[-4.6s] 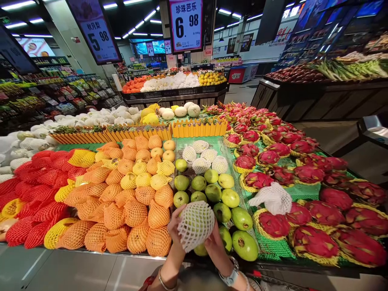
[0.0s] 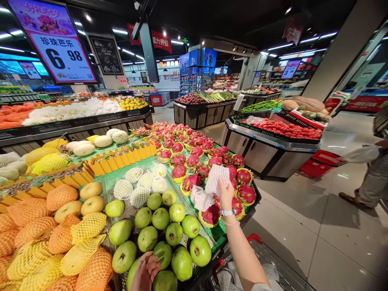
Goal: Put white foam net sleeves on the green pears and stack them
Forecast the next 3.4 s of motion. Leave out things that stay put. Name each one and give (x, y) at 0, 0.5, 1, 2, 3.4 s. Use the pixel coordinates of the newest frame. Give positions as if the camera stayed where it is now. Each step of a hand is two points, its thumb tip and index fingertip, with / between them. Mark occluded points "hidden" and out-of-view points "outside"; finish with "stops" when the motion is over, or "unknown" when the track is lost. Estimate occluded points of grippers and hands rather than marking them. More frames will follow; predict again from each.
white foam net sleeve: (217, 179) (168, 262) (157, 265) (160, 253) (164, 287)
left hand: (148, 257)/(150, 254) (165, 263)/(157, 260) (143, 270)/(140, 271) (145, 285)/(142, 267) outside/(164, 284)
right hand: (219, 180)/(218, 177) (170, 252)/(163, 250) (184, 230)/(180, 233) (176, 240)/(174, 242) outside/(163, 275)

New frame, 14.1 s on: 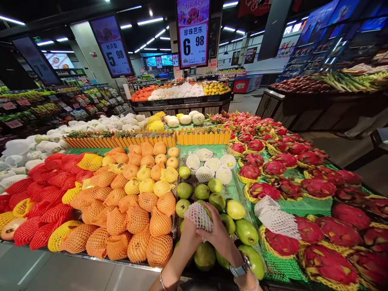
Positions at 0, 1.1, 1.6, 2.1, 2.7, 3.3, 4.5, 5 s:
white foam net sleeve: (198, 217) (203, 234) (213, 222) (210, 222) (210, 218) (219, 218) (211, 234) (205, 229)
green pear: (204, 217) (203, 232) (214, 222) (211, 220) (210, 217) (219, 216) (211, 234) (205, 229)
left hand: (207, 224)/(206, 208) (194, 210)/(196, 216) (197, 213)/(204, 208) (196, 214)/(201, 208) (201, 228)/(201, 222) (199, 234)/(206, 234) (198, 216)/(206, 218) unknown

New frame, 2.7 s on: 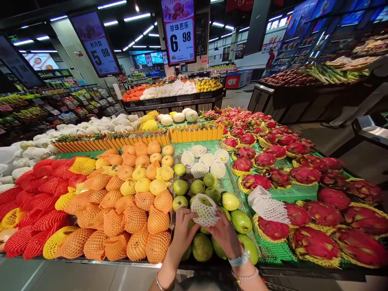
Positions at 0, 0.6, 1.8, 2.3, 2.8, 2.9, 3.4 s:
white foam net sleeve: (205, 211) (213, 210) (206, 226) (200, 222) (214, 204) (227, 182) (226, 182)
green pear: (205, 209) (213, 208) (206, 226) (200, 222) (214, 204) (227, 182) (226, 182)
left hand: (197, 221)/(197, 216) (195, 227)/(202, 226) (195, 211)/(202, 212) unknown
right hand: (218, 208)/(207, 202) (226, 209)/(217, 199) (211, 225)/(207, 223) (194, 229)/(194, 209) (212, 214)/(214, 192) (225, 187)/(230, 175) (225, 182)/(228, 175)

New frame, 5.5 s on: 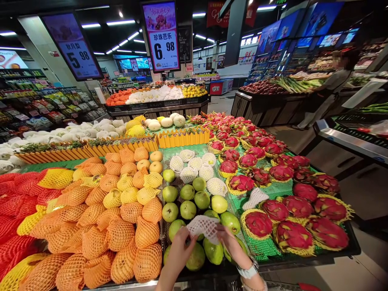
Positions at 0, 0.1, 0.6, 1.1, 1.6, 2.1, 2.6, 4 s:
white foam net sleeve: (204, 227) (204, 229) (205, 238) (204, 237) (197, 236) (190, 235) (187, 229) (174, 232)
left hand: (196, 233)/(194, 243) (194, 234)/(196, 240) (193, 245)/(202, 257) (197, 243)/(200, 238) (197, 245)/(198, 250) (194, 237)/(195, 227) (183, 227)/(183, 218) (176, 237)/(174, 226)

